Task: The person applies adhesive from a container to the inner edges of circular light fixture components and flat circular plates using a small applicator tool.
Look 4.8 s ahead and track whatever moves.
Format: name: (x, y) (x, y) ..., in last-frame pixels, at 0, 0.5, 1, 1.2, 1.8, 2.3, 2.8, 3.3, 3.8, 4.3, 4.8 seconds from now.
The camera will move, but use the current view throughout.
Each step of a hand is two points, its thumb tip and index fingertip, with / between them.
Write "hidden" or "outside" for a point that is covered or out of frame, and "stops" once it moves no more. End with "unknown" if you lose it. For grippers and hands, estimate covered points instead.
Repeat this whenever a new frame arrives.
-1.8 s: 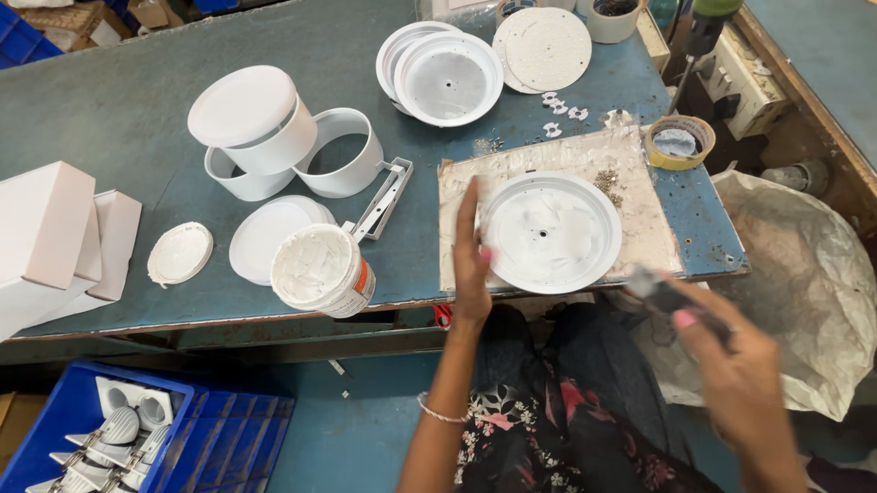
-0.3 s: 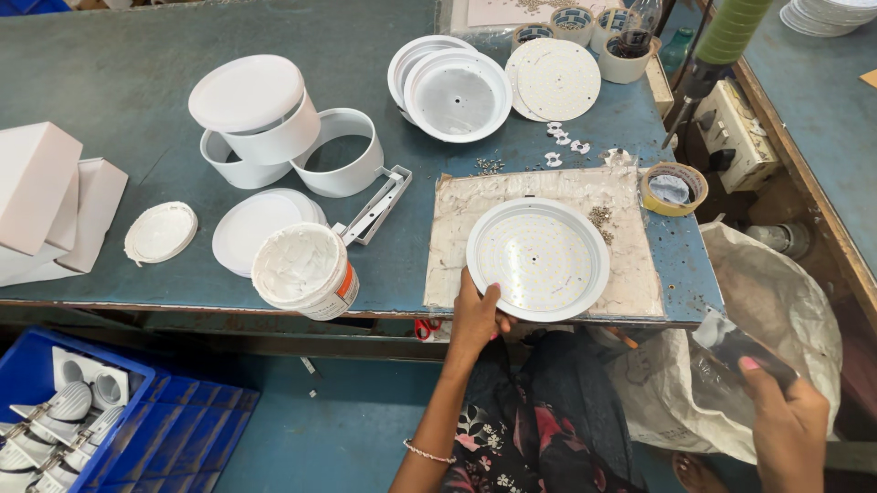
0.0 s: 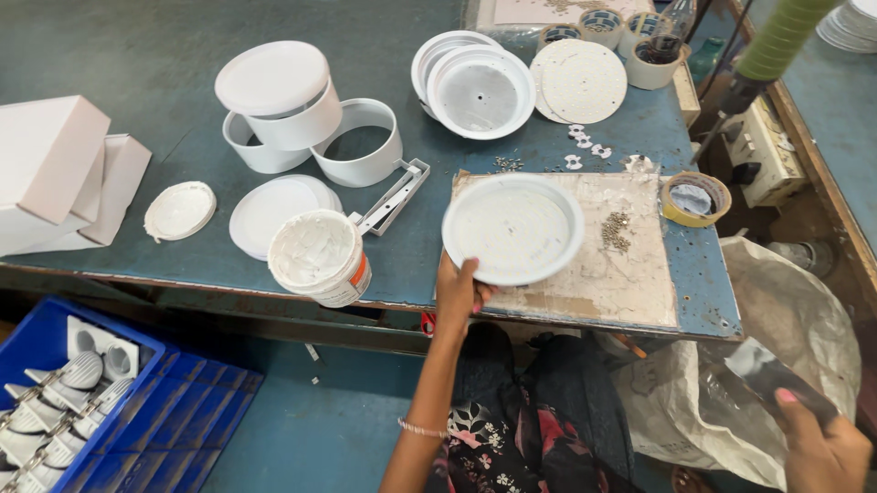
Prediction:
white round fixture housing with dotted plate inside: (513, 229) (472, 196) (478, 193) (478, 193) (478, 193) (478, 193) (478, 193) (477, 186) (535, 132) (567, 138) (576, 133)
white round fixture housing with grey metal base: (481, 93) (481, 93) (481, 99) (479, 85) (592, 260) (571, 274) stops
dark-handled scraper applicator: (774, 379) (777, 380) (783, 390) (792, 376) (795, 384) (760, 383) (787, 395) (781, 398) (775, 403) (816, 431) (779, 383)
left hand: (473, 259)/(472, 245) (428, 200)/(388, 199) (442, 110)/(436, 118) (447, 99)/(432, 102) (521, 260)/(514, 255) (529, 299)/(517, 300) (466, 233)/(438, 228) (457, 220)/(437, 205) (500, 164)/(490, 148) (526, 155)/(524, 143) (480, 228)/(484, 216)
right hand: (781, 400)/(778, 388) (778, 387)/(777, 376) (792, 381)/(791, 372) (792, 383)/(792, 373) (804, 407)/(800, 395) (766, 398)/(756, 388) (795, 407)/(772, 384) (787, 410)/(768, 392) (784, 416)/(769, 400) (822, 441)/(801, 420) (792, 397)/(778, 394)

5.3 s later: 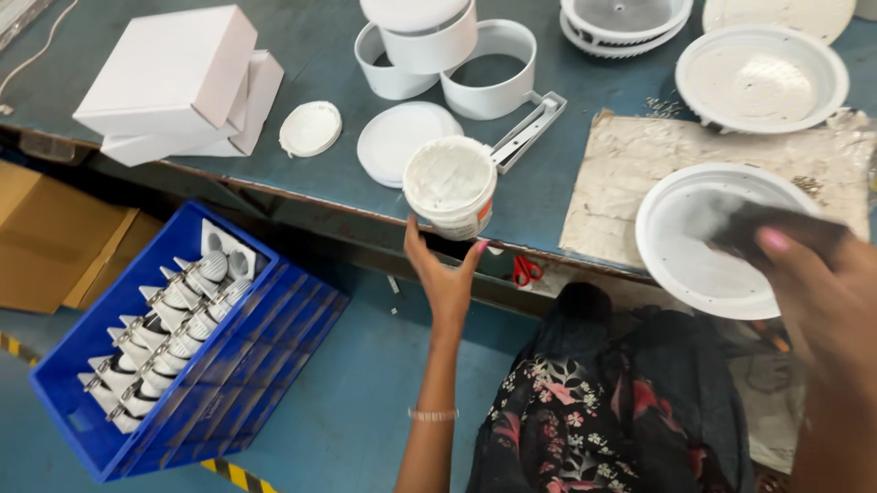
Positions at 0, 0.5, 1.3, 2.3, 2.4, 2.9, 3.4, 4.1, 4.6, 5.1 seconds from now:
white round fixture housing with grey metal base: (724, 241) (724, 241) (724, 241) (724, 241) (724, 241) (724, 241) (724, 241) (720, 254) (723, 262) (765, 250)
dark-handled scraper applicator: (761, 230) (508, 171) hidden (471, 212) (469, 209) (467, 168) (673, 158) (749, 231) (735, 259) (819, 236)
white adhesive tub with orange label: (451, 188) (464, 197) (475, 207) (482, 202) (479, 202) (462, 188) stops
left hand: (484, 243)/(410, 216) (483, 238)/(420, 182) (490, 239)/(435, 181) (500, 238)/(443, 179) (500, 235)/(439, 179) (493, 229)/(433, 178) (495, 258)/(442, 229) (686, 197)/(665, 191) (667, 199)/(666, 207) (744, 208)/(748, 174)
right hand: (772, 242)/(754, 229) (515, 179)/(495, 168) (488, 222)/(481, 221) (483, 219)/(446, 202) (478, 216)/(447, 196) (465, 177)/(472, 151) (680, 160)/(686, 141) (752, 260)/(754, 219) (744, 306)/(729, 268) (832, 224)/(830, 249)

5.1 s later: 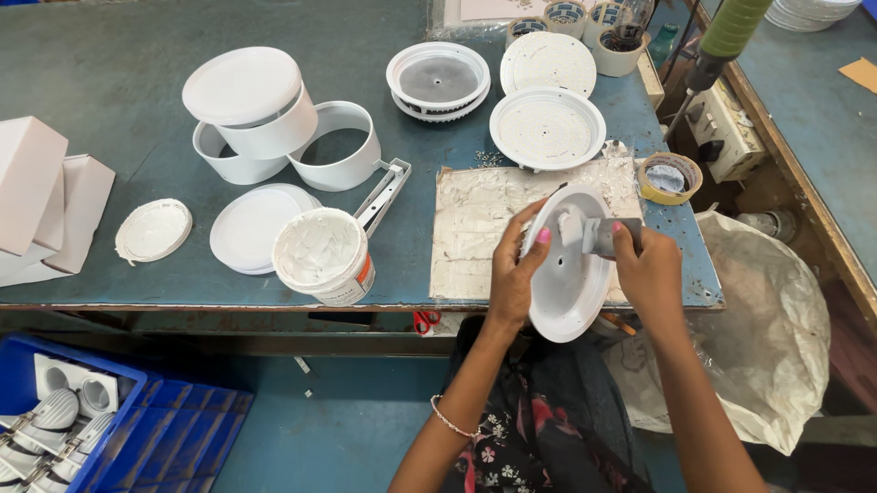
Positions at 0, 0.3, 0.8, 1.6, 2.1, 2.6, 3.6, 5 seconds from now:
white round fixture housing with grey metal base: (567, 263) (568, 263) (566, 251) (558, 246) (562, 250) (564, 254) (557, 270) (562, 276)
dark-handled scraper applicator: (612, 237) (603, 218) (581, 223) (574, 294) (600, 267) (574, 303) (600, 270) (585, 242)
left hand: (548, 231)/(547, 202) (554, 233)/(555, 200) (557, 210)/(565, 183) (531, 190)/(545, 177) (545, 198)/(554, 180) (550, 212)/(555, 188) (531, 237)/(531, 207) (519, 245)/(522, 219)
right hand: (616, 227)/(623, 245) (600, 215)/(602, 226) (571, 233)/(569, 209) (587, 315)/(566, 298) (601, 272)/(588, 254) (562, 308)/(569, 294) (600, 272)/(595, 251) (575, 243)/(563, 219)

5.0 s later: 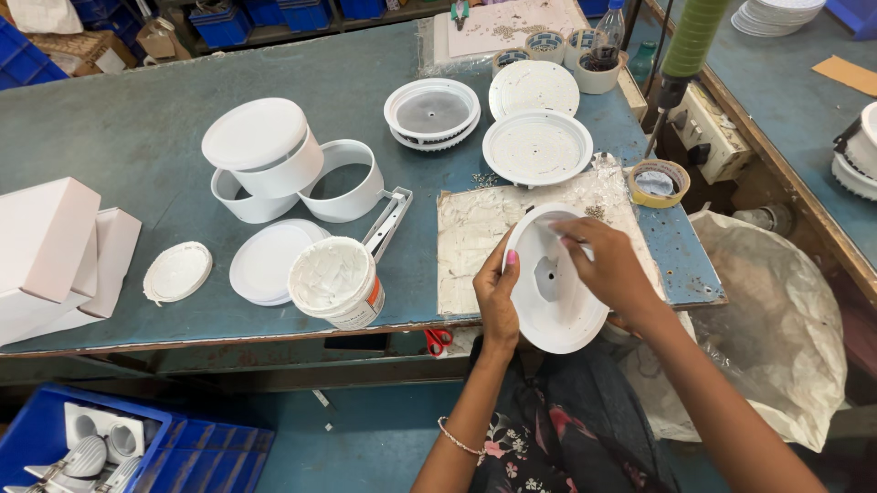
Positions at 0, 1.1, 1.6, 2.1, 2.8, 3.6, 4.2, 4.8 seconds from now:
dark-handled scraper applicator: (577, 246) (576, 334) (575, 277) (569, 246) (603, 295) (608, 287) (611, 282) (557, 294)
right hand: (567, 248)/(554, 227) (581, 336)/(563, 317) (576, 287)/(576, 260) (579, 255)/(566, 228) (599, 301)/(591, 282) (531, 288)/(520, 265) (610, 286)/(590, 267) (562, 313)/(548, 287)

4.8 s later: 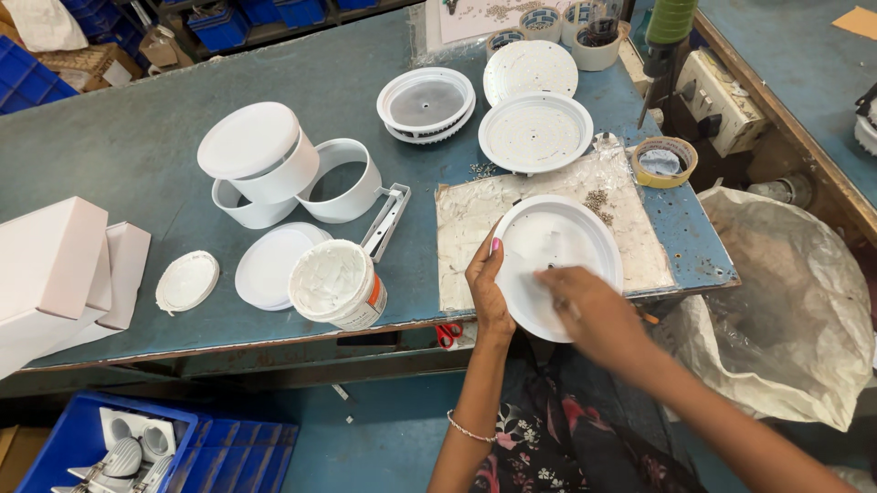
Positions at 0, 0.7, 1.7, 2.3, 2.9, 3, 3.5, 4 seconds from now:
dark-handled scraper applicator: (552, 285) (563, 330) (624, 202) (640, 202) (633, 206) (632, 207) (640, 205) (632, 225)
flat circular plate with small holes: (532, 74) (532, 74) (532, 74) (532, 74) (528, 64) (519, 63) (502, 26) (543, 300)
left hand: (498, 241)/(503, 221) (486, 236)/(502, 222) (480, 193)/(474, 186) (559, 85)/(523, 64) (565, 67)/(534, 44) (554, 54)/(526, 41) (468, 15)/(476, 40) (464, 294)/(495, 282)
right hand: (558, 304)/(543, 278) (583, 324)/(545, 302) (619, 208)/(621, 198) (637, 207)/(642, 195) (633, 209)/(627, 201) (633, 209)/(626, 202) (641, 207)/(641, 199) (636, 230)/(636, 217)

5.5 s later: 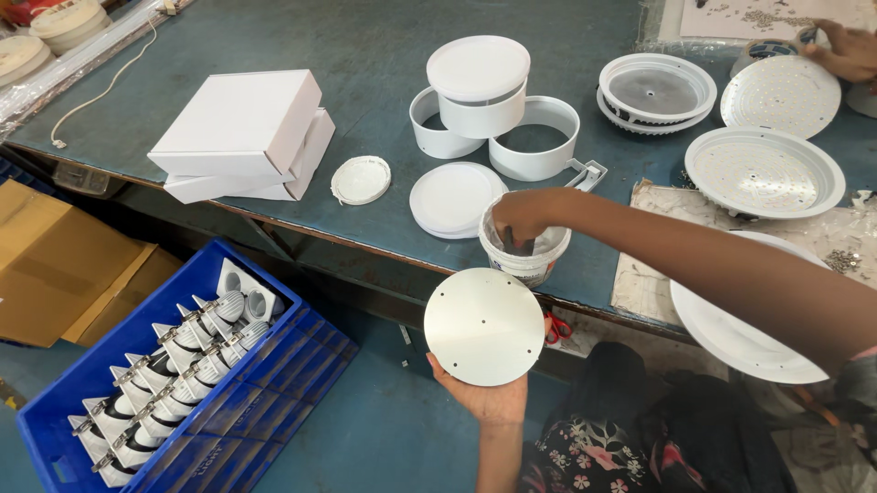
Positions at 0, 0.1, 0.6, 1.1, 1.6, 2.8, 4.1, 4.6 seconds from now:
dark-handled scraper applicator: (518, 244) (519, 238) (556, 204) (558, 328) (636, 335) (749, 357) (793, 349) (765, 391)
flat circular plate with small holes: (484, 326) (482, 328) (518, 338) (552, 340) (612, 341) (735, 343) (731, 347) (725, 336)
left hand: (429, 355)/(456, 310) (428, 356)/(456, 311) (457, 358)/(489, 312) (489, 358)/(527, 314) (551, 344)/(593, 315) (697, 344)/(696, 301) (654, 329)/(713, 313) (659, 337)/(702, 305)
right hand: (522, 247)/(510, 247) (524, 239)/(509, 238) (561, 204)/(544, 201) (566, 344)/(541, 313) (671, 359)/(645, 330) (772, 376)/(755, 348) (807, 367)/(791, 339) (784, 416)/(767, 376)

